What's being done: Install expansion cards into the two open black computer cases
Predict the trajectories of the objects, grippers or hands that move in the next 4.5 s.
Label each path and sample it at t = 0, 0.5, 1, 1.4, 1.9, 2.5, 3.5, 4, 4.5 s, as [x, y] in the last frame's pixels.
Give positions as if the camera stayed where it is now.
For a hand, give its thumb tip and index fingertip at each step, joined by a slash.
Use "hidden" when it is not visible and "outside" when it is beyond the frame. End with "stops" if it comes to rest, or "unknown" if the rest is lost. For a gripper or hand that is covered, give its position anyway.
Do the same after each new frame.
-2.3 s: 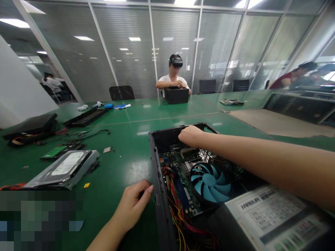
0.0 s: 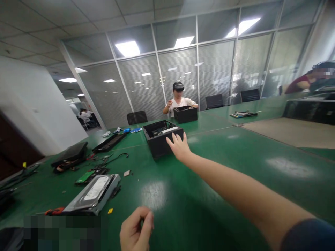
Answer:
black computer case with teal fan: [163, 138] [181, 121] stops
black computer case with dark fan: [186, 114] [243, 140] [239, 160] [250, 244] [242, 229] [235, 226] [235, 226] [235, 226] hidden
red expansion card: hidden hidden [223, 139] [223, 139] [203, 165] [195, 173] [200, 168] [198, 171] [198, 171]
left hand: [150, 213]/[153, 226] [164, 217]/[163, 231] [170, 214]/[168, 224] [169, 214]/[171, 216] [167, 233]/[176, 232] [168, 248]/[169, 250] [167, 250]/[170, 247] [164, 246]/[170, 243] [143, 213]/[157, 213]
right hand: [175, 150]/[168, 139] [205, 141]/[215, 130] [224, 167]/[226, 159] unknown

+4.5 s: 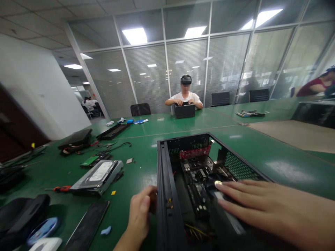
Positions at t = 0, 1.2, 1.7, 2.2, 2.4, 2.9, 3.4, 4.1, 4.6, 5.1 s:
black computer case with teal fan: [184, 110] [228, 135] [231, 149] [251, 220] [253, 221] [253, 221] [253, 221] [253, 221] [253, 221] [193, 158]
blue expansion card: hidden hidden hidden [215, 162] [215, 162] [209, 159] [205, 164] [209, 160] [212, 160] [212, 160]
left hand: [146, 195]/[158, 197] [166, 195]/[165, 203] [167, 194]/[166, 201] [181, 208]/[182, 212] [185, 215]/[186, 220] [180, 232]/[187, 228] [180, 235]/[191, 229] [178, 233]/[186, 231] [184, 237]/[189, 237] [148, 193]/[151, 194]

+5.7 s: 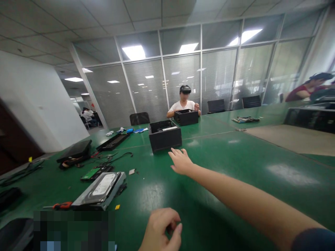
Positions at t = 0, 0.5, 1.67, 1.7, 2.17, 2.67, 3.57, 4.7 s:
black computer case with dark fan: [186, 117] [211, 135] [253, 233] [252, 232] [254, 223] [254, 223] [254, 223] hidden
red expansion card: hidden hidden [211, 166] [210, 166] [210, 167] [202, 166] [209, 167] [168, 131]
left hand: [178, 228]/[180, 227] [187, 223]/[186, 232] [182, 216]/[185, 223] [182, 217]/[186, 223] [192, 239]/[191, 243] [187, 248]/[188, 232] [194, 242]/[197, 240] [153, 214]/[157, 223]
right hand: [173, 166]/[169, 153] [212, 145]/[215, 133] [208, 174]/[211, 165] [210, 171]/[212, 163] [216, 167]/[214, 164] [207, 162]/[205, 163] [216, 162]/[215, 162] unknown

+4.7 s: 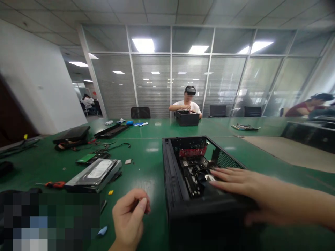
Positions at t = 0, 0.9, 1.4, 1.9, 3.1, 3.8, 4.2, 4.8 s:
black computer case with teal fan: [187, 118] [187, 118] [217, 145] [225, 175] [240, 210] [240, 210] [240, 210] [236, 209]
blue expansion card: hidden hidden hidden hidden [201, 160] [197, 155] [201, 161] [201, 161]
left hand: [147, 198]/[150, 207] [172, 212]/[170, 221] [174, 207]/[170, 218] [169, 191]/[169, 190] [182, 224]/[185, 203] [182, 225]/[183, 201] [184, 225]/[182, 219] [180, 228]/[182, 226]

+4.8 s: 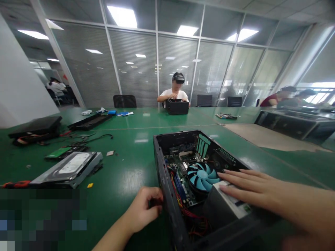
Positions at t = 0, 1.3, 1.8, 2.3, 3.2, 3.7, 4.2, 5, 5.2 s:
black computer case with teal fan: [209, 188] [180, 109] stops
black computer case with dark fan: [177, 107] [177, 107] [209, 135] [216, 170] [215, 197] [215, 197] [215, 197] [217, 196] [189, 179]
red expansion card: [153, 115] [153, 115] [153, 115] [153, 115] [189, 154] [182, 149] [189, 154] [195, 151] [195, 151]
left hand: [160, 210]/[162, 208] [137, 177]/[137, 185] [147, 181]/[144, 190] [156, 183]/[153, 192] [167, 218]/[166, 221] [167, 207]/[160, 215] [159, 203]/[159, 214] [155, 201]/[156, 213] [128, 183]/[139, 188]
right hand: [275, 241]/[229, 185] [164, 149]/[166, 138] [210, 134]/[216, 131] [194, 176]/[204, 166] [193, 150]/[191, 150] [186, 147]/[187, 148] [192, 149]/[192, 149] outside/[232, 220] [229, 204]/[189, 170]

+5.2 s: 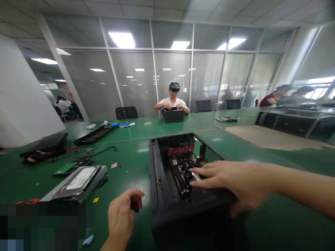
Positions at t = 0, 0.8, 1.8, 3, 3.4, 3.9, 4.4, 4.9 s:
black computer case with teal fan: [173, 115] [173, 115] [227, 192] [228, 206] [228, 206] [228, 206] [197, 183] [154, 127]
black computer case with dark fan: [191, 188] [174, 116] stops
blue expansion card: hidden hidden [191, 155] [185, 160] [185, 157] [186, 159] [186, 159] hidden
left hand: [133, 196]/[144, 200] [160, 199]/[160, 205] [164, 197]/[164, 195] [171, 207]/[173, 211] [172, 207]/[174, 210] [171, 207]/[173, 209] [138, 188]/[140, 185] [150, 194]/[148, 187]
right hand: [234, 212]/[190, 179] [182, 141]/[184, 129] outside [188, 154]/[188, 156] [191, 152]/[190, 152] [206, 179]/[194, 166] [222, 196]/[195, 174] [163, 156]/[162, 147]

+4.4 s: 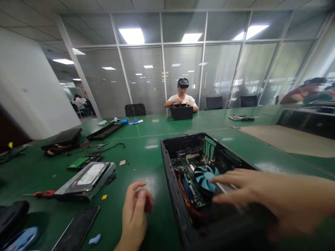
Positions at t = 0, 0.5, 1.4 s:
black computer case with teal fan: [212, 192] [163, 125] [163, 125]
left hand: [145, 192]/[148, 188] [158, 200]/[157, 190] [169, 204]/[169, 195]
right hand: [244, 210]/[209, 180] [171, 156]/[171, 146] [213, 151]/[214, 139]

